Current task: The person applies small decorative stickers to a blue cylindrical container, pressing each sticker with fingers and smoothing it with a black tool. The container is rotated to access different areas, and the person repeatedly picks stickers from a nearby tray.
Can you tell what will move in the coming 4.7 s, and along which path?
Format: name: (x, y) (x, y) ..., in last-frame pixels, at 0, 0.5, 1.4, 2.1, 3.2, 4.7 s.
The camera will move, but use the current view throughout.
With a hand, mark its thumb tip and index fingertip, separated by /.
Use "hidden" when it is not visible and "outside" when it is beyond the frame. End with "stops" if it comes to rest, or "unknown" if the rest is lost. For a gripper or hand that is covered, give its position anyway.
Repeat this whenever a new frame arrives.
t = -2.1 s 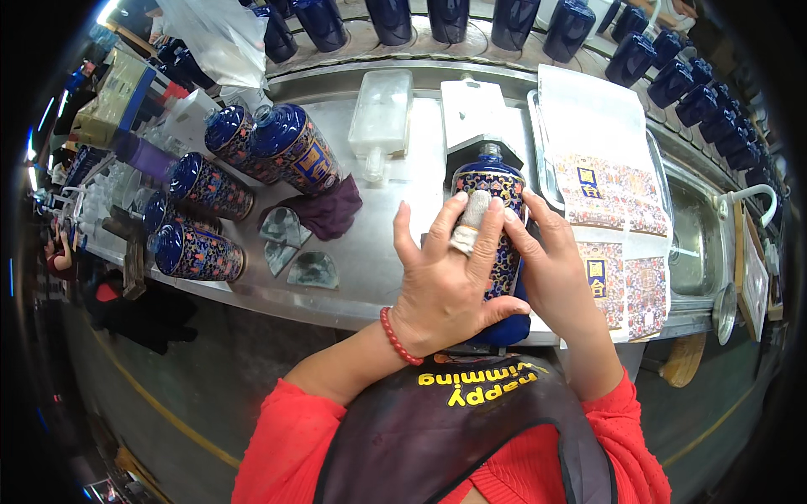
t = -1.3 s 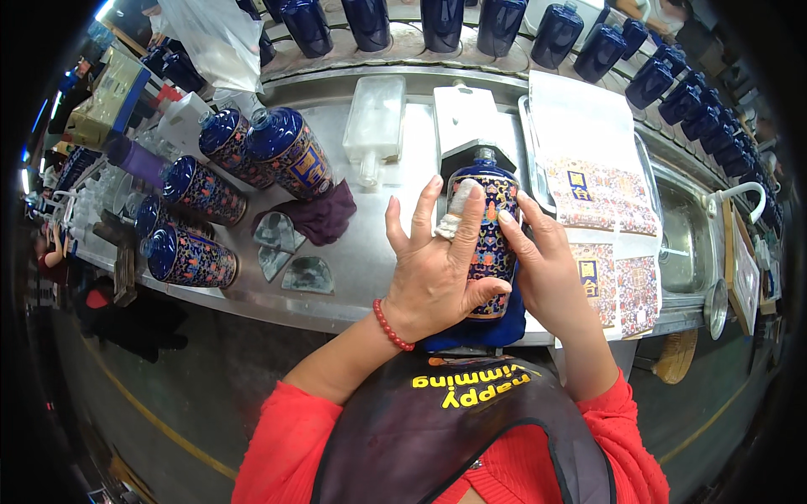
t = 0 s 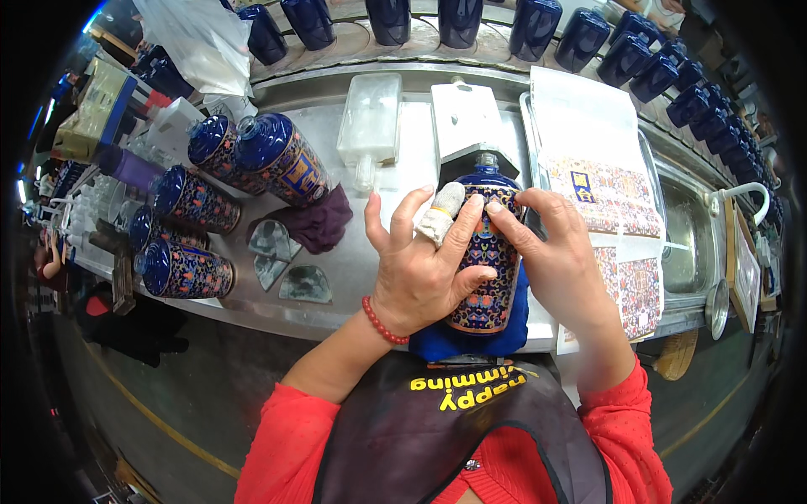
black scraper tool: hidden hidden hidden hidden (486, 233) (531, 209)
left hand: (501, 276)/(474, 201) (500, 276)/(473, 201) (496, 281)/(463, 197) (509, 305)/(487, 196) (486, 324)/(470, 269) (491, 309)/(466, 221)
right hand: (528, 244)/(496, 210) (525, 243)/(498, 208) (526, 243)/(498, 209) (527, 248)/(505, 208) (505, 242)/(491, 241) (530, 222)/(532, 207)

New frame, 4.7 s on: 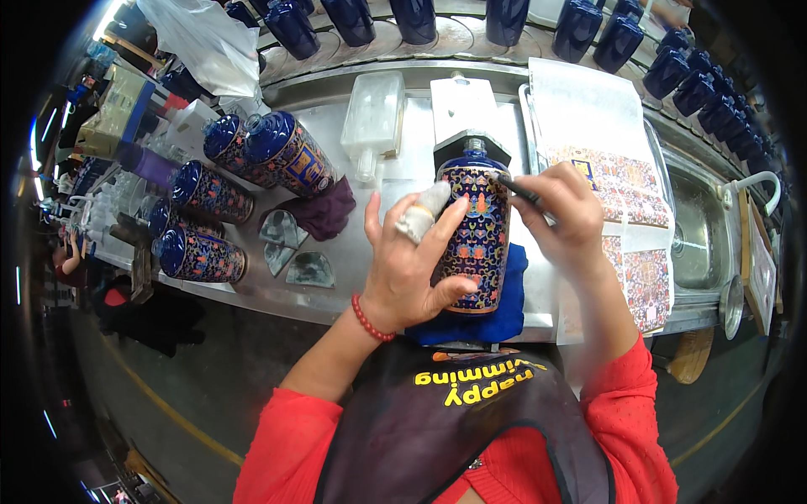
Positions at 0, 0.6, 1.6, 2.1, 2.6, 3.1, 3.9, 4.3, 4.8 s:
black scraper tool: (522, 193) (519, 200) (480, 185) (521, 179) (491, 218) hidden hidden (484, 230) (456, 311)
left hand: (480, 290)/(456, 205) (475, 314)/(446, 240) (475, 305)/(460, 246) (470, 314)/(464, 223) (480, 338)/(496, 293) (473, 310)/(454, 251) (473, 310)/(453, 246) (479, 310)/(445, 242) (472, 309)/(439, 239)
right hand: (522, 206)/(522, 190) (502, 229)/(505, 210) (483, 170)/(485, 165) (512, 179)/(514, 173) (485, 223)/(482, 206) (453, 235)/(460, 222) (490, 235)/(476, 234) (490, 246)/(487, 230) (476, 289)/(470, 280)

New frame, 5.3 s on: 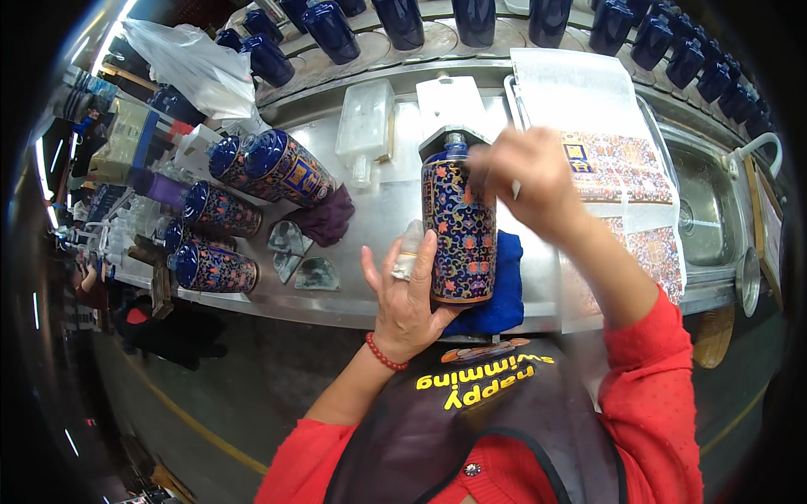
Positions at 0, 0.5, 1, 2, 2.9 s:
black scraper tool: (479, 170) (483, 204) (487, 236) hidden hidden
left hand: (468, 299)/(426, 234) (472, 302)/(425, 231) (467, 302)/(421, 230) (483, 310)/(458, 239) (480, 314)/(451, 226)
right hand: (484, 184)/(469, 174) (471, 279)/(460, 269) (498, 243)/(490, 231) (507, 276)/(478, 241) (506, 267)/(474, 235)

